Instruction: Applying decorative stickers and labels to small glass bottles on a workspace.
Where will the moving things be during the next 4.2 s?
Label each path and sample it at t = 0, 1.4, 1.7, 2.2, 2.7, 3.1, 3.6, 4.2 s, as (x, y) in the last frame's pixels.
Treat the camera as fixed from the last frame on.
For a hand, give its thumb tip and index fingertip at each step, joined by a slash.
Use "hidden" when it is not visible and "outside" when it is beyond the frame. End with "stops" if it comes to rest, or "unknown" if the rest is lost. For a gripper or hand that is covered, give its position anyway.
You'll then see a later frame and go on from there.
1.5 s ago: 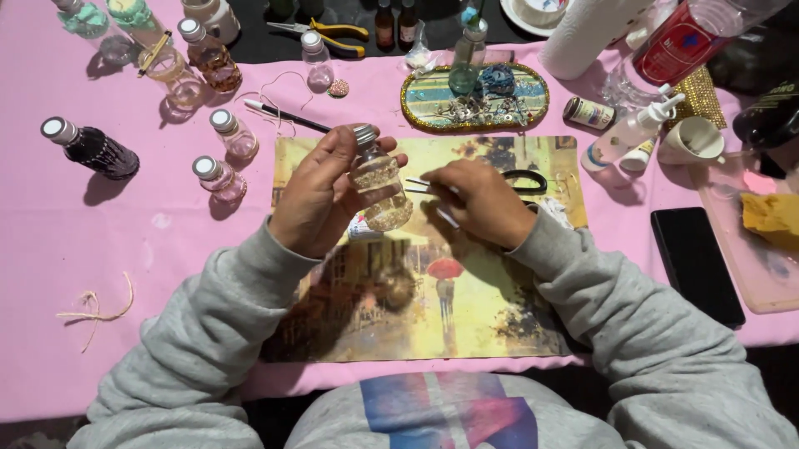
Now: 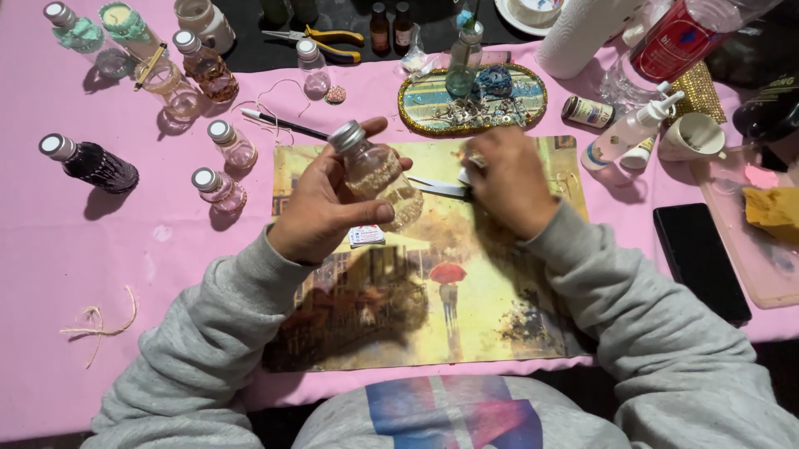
colorful printed square sticker: hidden (438, 197) (423, 199) (414, 211) (412, 214) stops
left hand: (388, 212)/(381, 123) (390, 229)/(387, 119) (393, 234)/(379, 114) (387, 230)/(385, 115) stops
right hand: (463, 175)/(466, 154) (464, 209)/(465, 209) (438, 221)/(438, 204) (421, 227)/(427, 189) (414, 224)/(418, 190) (412, 225)/(418, 193) (428, 211)/(433, 190) (427, 212)/(431, 190)

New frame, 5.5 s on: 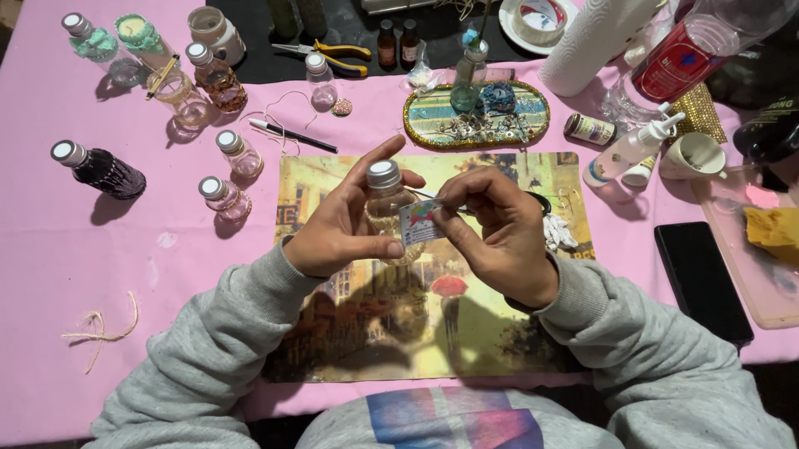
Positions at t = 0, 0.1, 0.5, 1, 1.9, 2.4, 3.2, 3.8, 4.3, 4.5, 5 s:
small clear glass bottle with silver cap and gold trim: (391, 210) (396, 212) (425, 252) (417, 250) stops
colorful printed square sticker: (421, 222) (423, 223) (423, 226) (420, 240) (432, 212) (421, 208) (424, 200) (416, 187) (414, 173) (427, 176) (431, 186)
black-handled scissors: (492, 205) hidden hidden hidden (484, 208) (478, 208) (650, 215) (495, 193) (456, 236) (449, 229) (451, 232)
left hand: (401, 250)/(399, 139) (409, 257)/(405, 145) (424, 273)/(444, 213) (402, 276)/(406, 183) (409, 219)/(427, 197) (410, 224)/(419, 194) (412, 219)/(419, 188) (405, 206)/(409, 179) (403, 195)/(402, 164) (416, 198)/(415, 167) (425, 206)/(425, 176)
right hand: (441, 220)/(448, 199) (442, 218)/(452, 197) (445, 219)/(455, 193) (441, 229)/(452, 194) (510, 241)/(503, 206) (514, 243)/(497, 215) (626, 292)/(570, 203) (482, 260)/(458, 217) (459, 304)/(436, 252) (452, 290)/(434, 254) (456, 284)/(432, 254)

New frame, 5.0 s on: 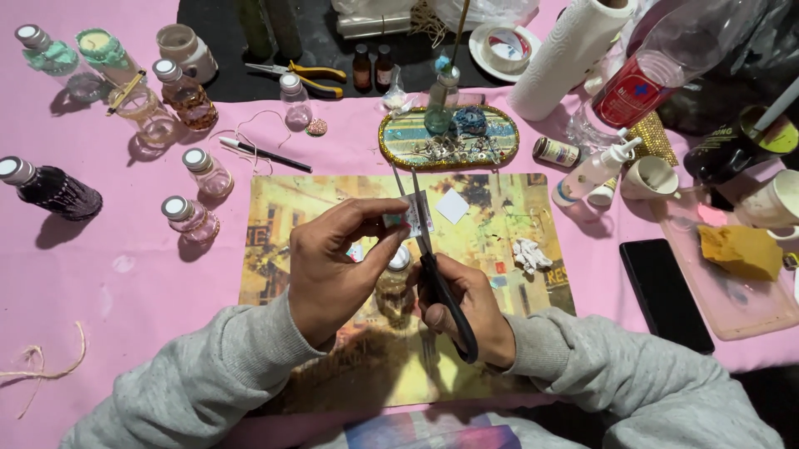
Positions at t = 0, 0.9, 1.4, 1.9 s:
colorful printed square sticker: (408, 215) hidden hidden (355, 239)
black-handled scissors: (428, 258) (430, 244) (435, 234) (443, 226)
left hand: (403, 235)/(403, 205) (353, 223)/(358, 215) (401, 267)/(394, 235) (343, 184)/(346, 192)
right hand: (435, 313)/(409, 280) (422, 277)/(440, 219) (430, 256)/(454, 205) (431, 240)/(471, 200)

